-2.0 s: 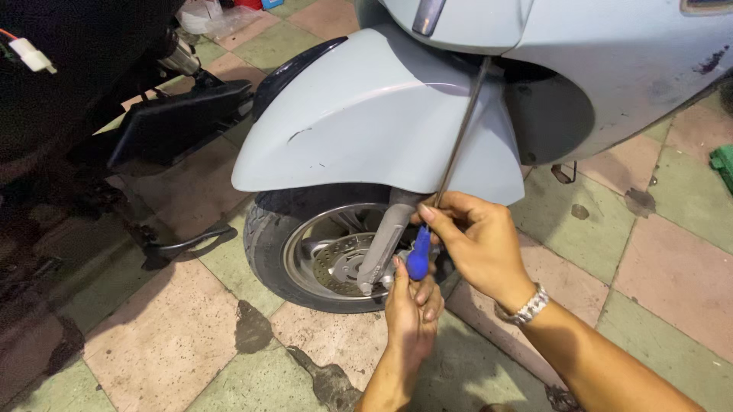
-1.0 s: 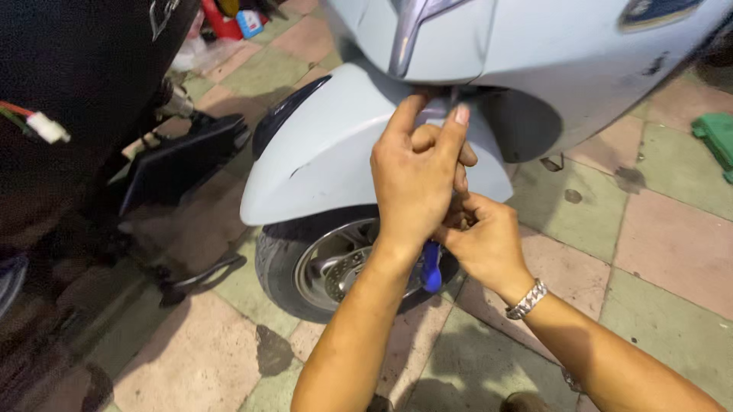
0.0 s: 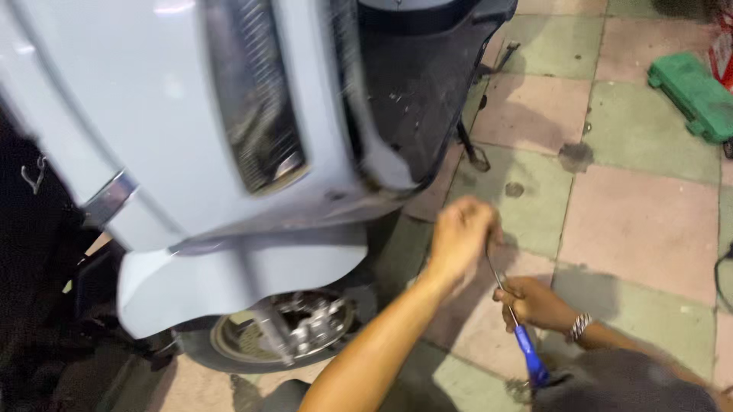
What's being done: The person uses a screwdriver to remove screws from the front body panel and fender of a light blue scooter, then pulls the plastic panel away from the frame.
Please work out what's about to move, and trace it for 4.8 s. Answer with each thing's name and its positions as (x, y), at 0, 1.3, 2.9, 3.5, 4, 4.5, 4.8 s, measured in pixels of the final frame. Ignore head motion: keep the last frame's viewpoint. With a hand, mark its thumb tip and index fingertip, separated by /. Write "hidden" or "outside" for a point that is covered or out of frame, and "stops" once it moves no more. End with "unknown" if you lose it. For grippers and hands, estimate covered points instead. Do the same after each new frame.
blue-handled screwdriver: (512, 315) hidden hidden hidden outside (134, 193) (192, 185)
long light blue plastic trim panel: (74, 154) (74, 154) (74, 154) (69, 40) (343, 292) (345, 308) (338, 312)

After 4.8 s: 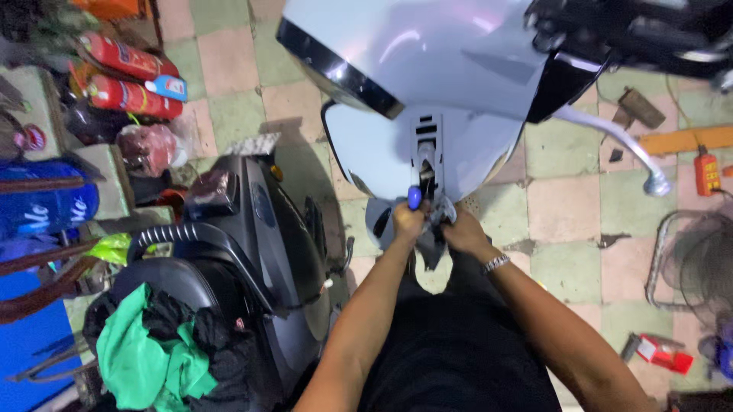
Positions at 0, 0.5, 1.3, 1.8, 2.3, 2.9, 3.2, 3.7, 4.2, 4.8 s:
blue-handled screwdriver: (415, 199) (420, 208) (527, 240) (639, 192) (683, 46) (528, 43) (526, 25) outside (555, 77) (486, 164)
long light blue plastic trim panel: (438, 215) (444, 221) (541, 244) (644, 157) (671, 19) (555, 5) outside outside (452, 27) hidden
left hand: (430, 202)/(428, 209) (440, 211)/(439, 210) (547, 234)/(543, 235) (657, 189)/(646, 185) (711, 20)/(701, 29) (536, 26)/(538, 35) (528, 1)/(533, 7) outside (569, 36)/(553, 55) (494, 164)/(485, 168)
right hand: (445, 226)/(447, 205) (451, 243)/(451, 216) (588, 260)/(588, 235) (687, 157)/(704, 143) outside outside outside outside (536, 36)/(538, 41) (497, 142)/(493, 133)

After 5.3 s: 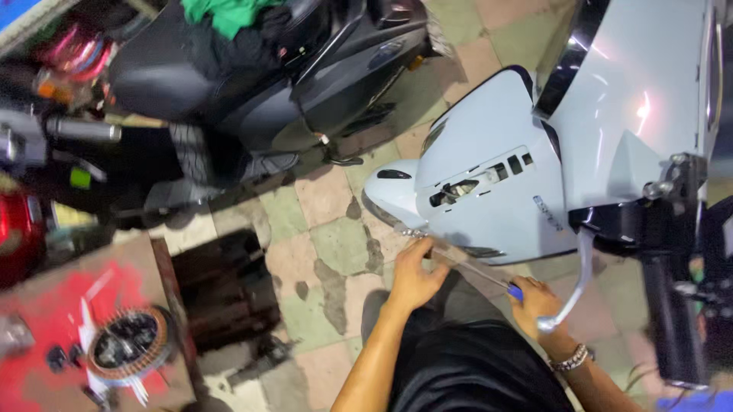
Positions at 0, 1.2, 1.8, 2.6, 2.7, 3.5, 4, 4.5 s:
blue-handled screwdriver: (493, 279) (434, 196) (436, 190) (433, 187) (428, 185) (432, 200) stops
left hand: (445, 261)/(442, 245) (496, 169)/(498, 172) (487, 178)/(481, 180) (473, 179)/(467, 183) (472, 176)/(466, 183) (476, 186)/(467, 186) (478, 191)/(474, 192) (478, 193)/(474, 189)
right hand: (510, 293)/(513, 287) (420, 203)/(404, 198) (396, 194)/(418, 202) (416, 183)/(426, 189) (417, 183)/(411, 184) (449, 194)/(438, 190) (448, 195)/(437, 193) (444, 194)/(438, 196)

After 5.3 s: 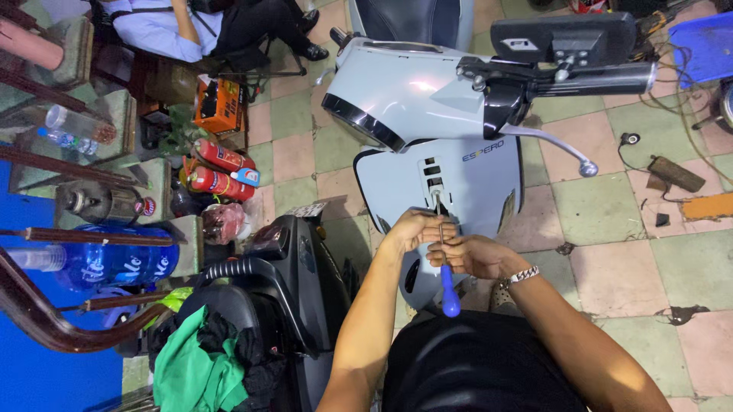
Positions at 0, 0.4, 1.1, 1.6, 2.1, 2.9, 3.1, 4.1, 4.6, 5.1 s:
blue-handled screwdriver: (443, 254) (442, 254) (441, 255) (443, 255) (446, 257) (547, 263) (632, 248) (517, 119) (413, 117) (466, 107)
left hand: (442, 215)/(448, 219) (441, 216)/(443, 218) (442, 216)/(445, 220) (444, 217)/(445, 221) (432, 210)/(441, 210) (431, 219)/(445, 221) (509, 239)/(520, 249) (444, 178)/(445, 177) (533, 194)/(535, 195) (560, 215)/(559, 219)
right hand: (441, 244)/(432, 251) (440, 244)/(434, 249) (439, 246)/(434, 252) (439, 247)/(436, 251) (443, 249)/(439, 253) (525, 256)/(528, 265) (603, 246)/(596, 254) (532, 132)/(520, 129) (450, 133)/(435, 124) (503, 167)/(492, 152)

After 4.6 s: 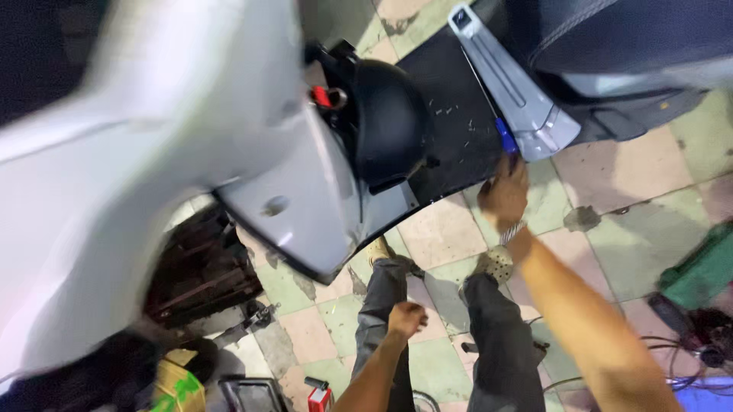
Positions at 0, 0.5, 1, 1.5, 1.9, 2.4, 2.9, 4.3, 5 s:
blue-handled screwdriver: (496, 114) (482, 152) stops
left hand: (425, 306)/(427, 307) (355, 360)/(356, 356) (237, 280)/(241, 284) (179, 46)/(215, 48) (212, 19)/(226, 53) (218, 55)/(245, 66) (271, 61)/(298, 62) (268, 90)/(285, 95) (270, 100)/(280, 101)
right hand: (488, 185)/(501, 155) (314, 328)/(336, 307) (292, 351)/(332, 350) (363, 341)/(361, 330) (362, 367)/(380, 340) (107, 191)/(111, 183) (214, 65)/(241, 59) (252, 97)/(270, 97) (231, 87)/(255, 87)

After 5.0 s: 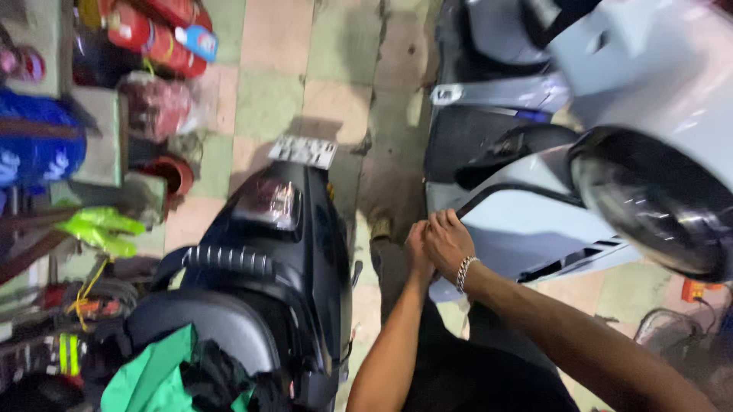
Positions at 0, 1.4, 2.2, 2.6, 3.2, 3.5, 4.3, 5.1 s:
blue-handled screwdriver: (515, 113) (515, 113) (515, 113) (515, 113) (515, 113) (518, 123) (562, 271) (539, 285)
left hand: (439, 227)/(435, 224) (441, 215)/(451, 229) (475, 311)/(475, 311) (601, 332)/(598, 329) (535, 138)/(519, 148) (528, 118)/(509, 135) (553, 292)/(545, 293) (539, 297)/(536, 293)
right hand: (432, 241)/(437, 227) (430, 264)/(438, 249) (512, 344)/(512, 329) (605, 336)/(600, 329) (623, 209)/(614, 203) (582, 204)/(574, 203) (563, 211)/(553, 216) (533, 232)/(526, 232)

